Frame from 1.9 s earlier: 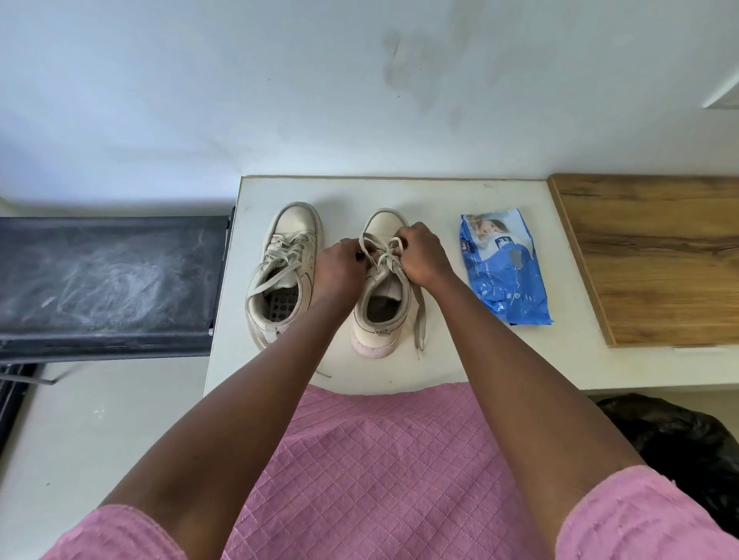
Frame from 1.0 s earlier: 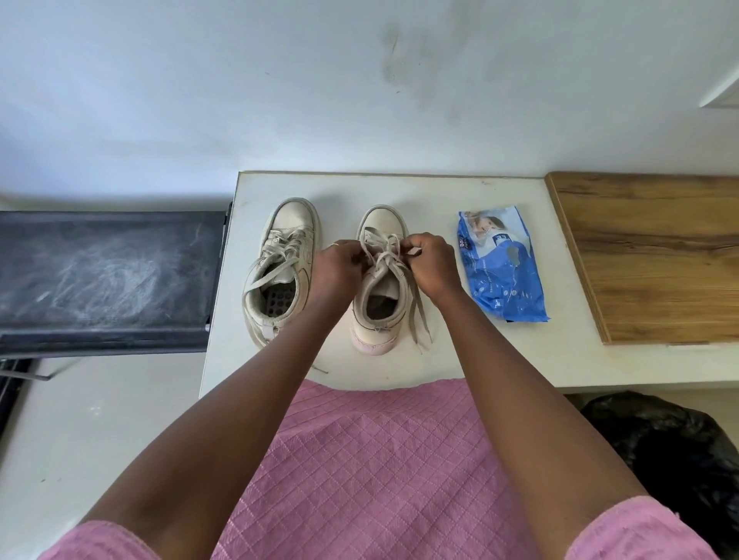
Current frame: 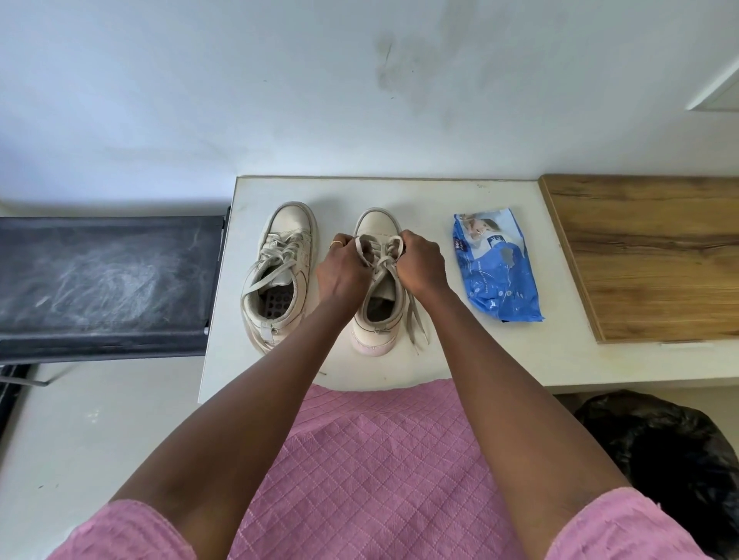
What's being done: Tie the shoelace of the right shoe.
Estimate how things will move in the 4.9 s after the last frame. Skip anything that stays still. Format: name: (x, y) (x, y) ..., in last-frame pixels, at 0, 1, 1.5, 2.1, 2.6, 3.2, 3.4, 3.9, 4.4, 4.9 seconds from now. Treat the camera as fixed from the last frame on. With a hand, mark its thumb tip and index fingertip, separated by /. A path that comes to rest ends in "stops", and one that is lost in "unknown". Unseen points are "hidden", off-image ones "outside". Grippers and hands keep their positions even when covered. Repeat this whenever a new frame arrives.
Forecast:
flat beige shoelace: (382, 256) (380, 256) (379, 254) (386, 256) (374, 259) (375, 272) (376, 274) (383, 270) (384, 273) (385, 265)
left hand: (364, 252)/(369, 247) (350, 260)/(359, 265) (355, 262)/(362, 265) (379, 258)/(371, 257) (284, 259)/(294, 241) (236, 273)/(248, 257) (224, 258)/(185, 210) (364, 267)/(353, 269) (354, 267)/(350, 263) (379, 271)/(381, 275)
right hand: (408, 249)/(400, 242) (407, 258)/(393, 253) (403, 258)/(394, 258) (403, 265)/(402, 266) (439, 269)/(436, 261) (518, 274)/(515, 263) (462, 268)/(466, 285) (401, 272)/(392, 274) (411, 269)/(402, 275) (391, 263)/(395, 266)

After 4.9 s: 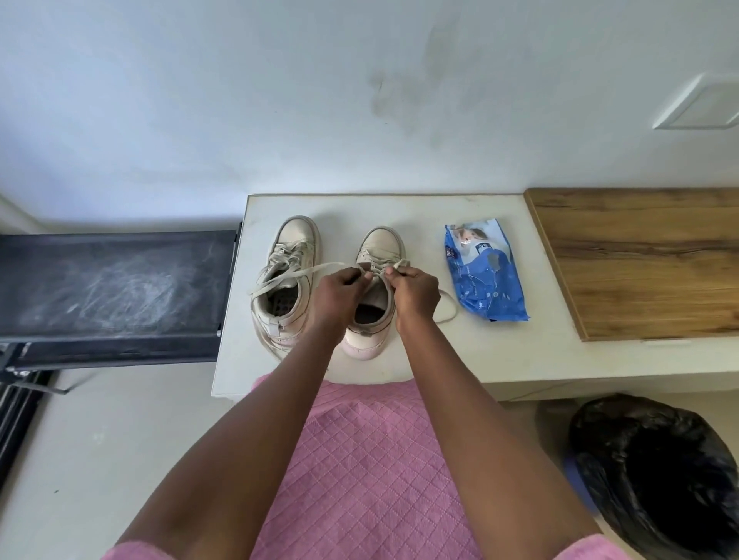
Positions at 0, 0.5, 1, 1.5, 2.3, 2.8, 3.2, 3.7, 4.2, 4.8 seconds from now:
cream sneaker (right foot): (375, 293) (380, 298) (373, 301) (373, 308) (372, 300) stops
flat beige shoelace: (380, 268) (378, 273) (385, 268) (396, 250) (379, 275) (377, 277) (373, 277) (375, 279) stops
left hand: (373, 273)/(376, 277) (357, 268)/(364, 276) (357, 241)/(363, 240) (354, 167)/(369, 161) (360, 257)/(363, 248) (355, 261)/(366, 258) (350, 265)/(355, 260) (354, 270)/(363, 273) (364, 270)/(369, 267) (357, 266)/(368, 264)
right hand: (385, 267)/(389, 270) (388, 272)/(389, 267) (397, 237)/(401, 226) (413, 148)/(411, 137) (417, 257)/(412, 253) (388, 260)/(383, 265) (387, 266)/(382, 273) (377, 267)/(377, 268) (384, 257)/(387, 268) (379, 262)/(383, 258)

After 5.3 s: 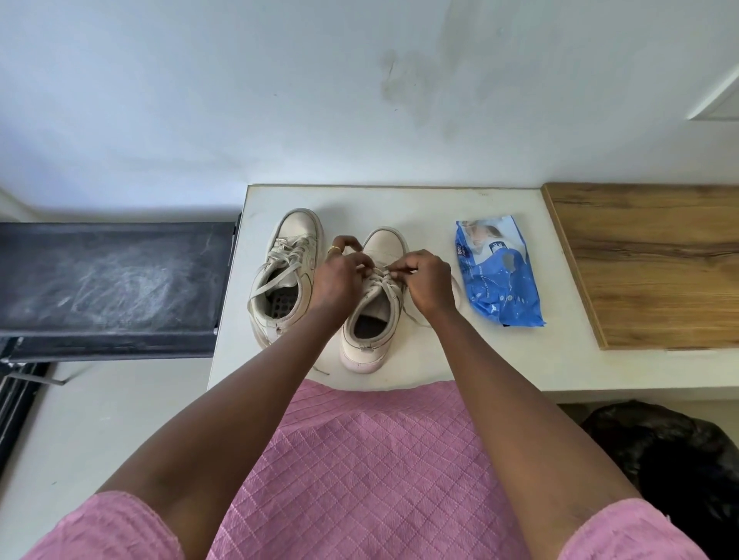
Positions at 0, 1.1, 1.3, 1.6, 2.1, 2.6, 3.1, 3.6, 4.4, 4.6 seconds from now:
left hand: (364, 268)/(369, 268) (364, 282)/(368, 272) (369, 283)/(370, 274) (369, 282)/(372, 277) (364, 281)/(368, 275) (374, 270)/(366, 265) (393, 298)/(371, 276) (365, 292)/(366, 283) (362, 283)/(364, 281) (365, 282)/(371, 277)
right hand: (394, 275)/(391, 266) (397, 279)/(392, 273) (405, 282)/(388, 281) (398, 281)/(383, 276) (397, 285)/(388, 278) (391, 284)/(384, 279) (398, 287)/(382, 285) (393, 283)/(380, 281) (386, 285)/(386, 287) (389, 287)/(389, 286)

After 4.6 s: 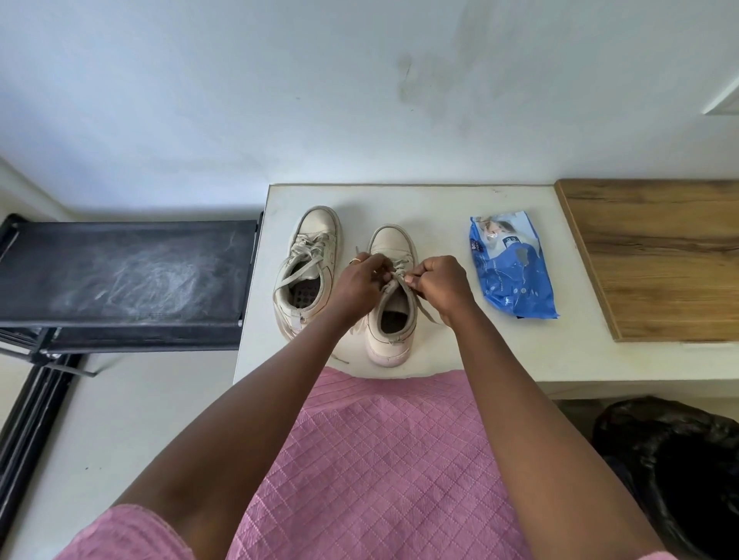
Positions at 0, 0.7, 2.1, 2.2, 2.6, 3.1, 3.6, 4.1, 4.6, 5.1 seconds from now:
flat beige shoelace: (398, 274) (395, 274) (405, 265) (408, 260) (417, 218) (410, 210) (406, 211) (403, 229) (396, 278) (397, 280)
left hand: (382, 275)/(388, 270) (361, 284)/(373, 288) (386, 242)/(399, 250) (391, 227)/(401, 231) (416, 198)/(424, 192) (417, 176)/(421, 188) (394, 206)/(400, 181) (341, 188)/(353, 192) (336, 273)/(324, 265) (346, 288)/(361, 265)
right hand: (405, 279)/(405, 278) (431, 277)/(420, 274) (414, 242)/(417, 238) (416, 226)/(416, 221) (414, 153)/(412, 153) (418, 152)/(432, 153) (424, 194)/(415, 208) (463, 219)/(450, 224) (498, 261)/(510, 270) (457, 268)/(453, 261)

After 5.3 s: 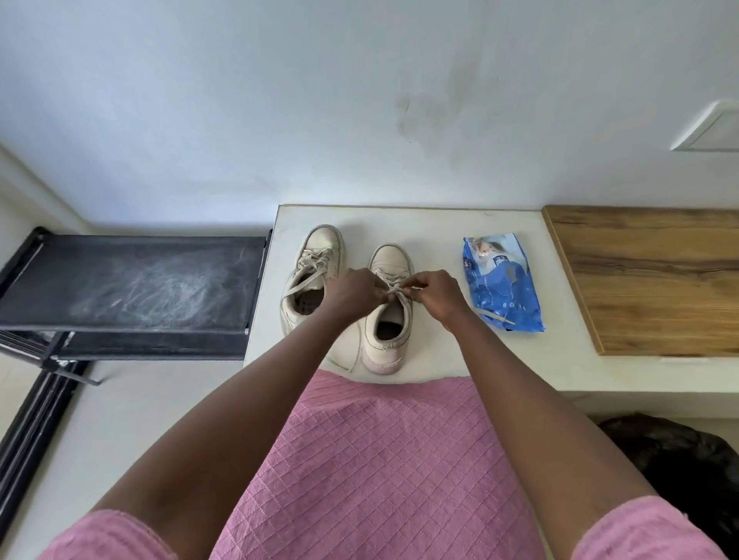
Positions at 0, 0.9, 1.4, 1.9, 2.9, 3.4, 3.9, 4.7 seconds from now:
left hand: (389, 295)/(384, 287) (377, 296)/(377, 301) (383, 273)/(394, 276) (392, 276)/(391, 274) (399, 276)/(400, 283) (395, 276)/(396, 282) (392, 283)/(387, 281) (391, 284)/(383, 283)
right hand: (401, 292)/(400, 287) (412, 290)/(406, 291) (408, 275)/(403, 270) (393, 278)/(400, 266) (390, 269)/(396, 268) (409, 275)/(405, 274) (390, 284)/(393, 276) (407, 281)/(390, 280)

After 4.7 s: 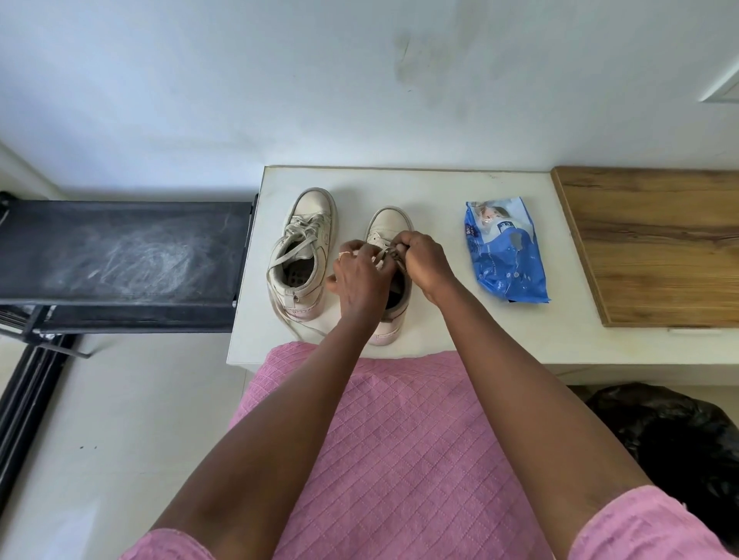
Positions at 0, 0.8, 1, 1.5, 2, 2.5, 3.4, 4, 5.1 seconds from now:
left hand: (387, 253)/(379, 251) (388, 266)/(390, 264) (395, 259)/(383, 260) (399, 252)/(391, 270) (393, 268)/(398, 256) (385, 256)/(387, 251) (377, 281)/(388, 277) (373, 263)/(369, 268) (387, 245)/(392, 247)
right hand: (404, 249)/(386, 248) (397, 247)/(393, 250) (400, 246)/(394, 247) (401, 249)/(394, 248) (404, 247)/(390, 251) (415, 246)/(397, 245) (404, 237)/(396, 237) (408, 251)/(407, 262) (397, 240)/(396, 232)

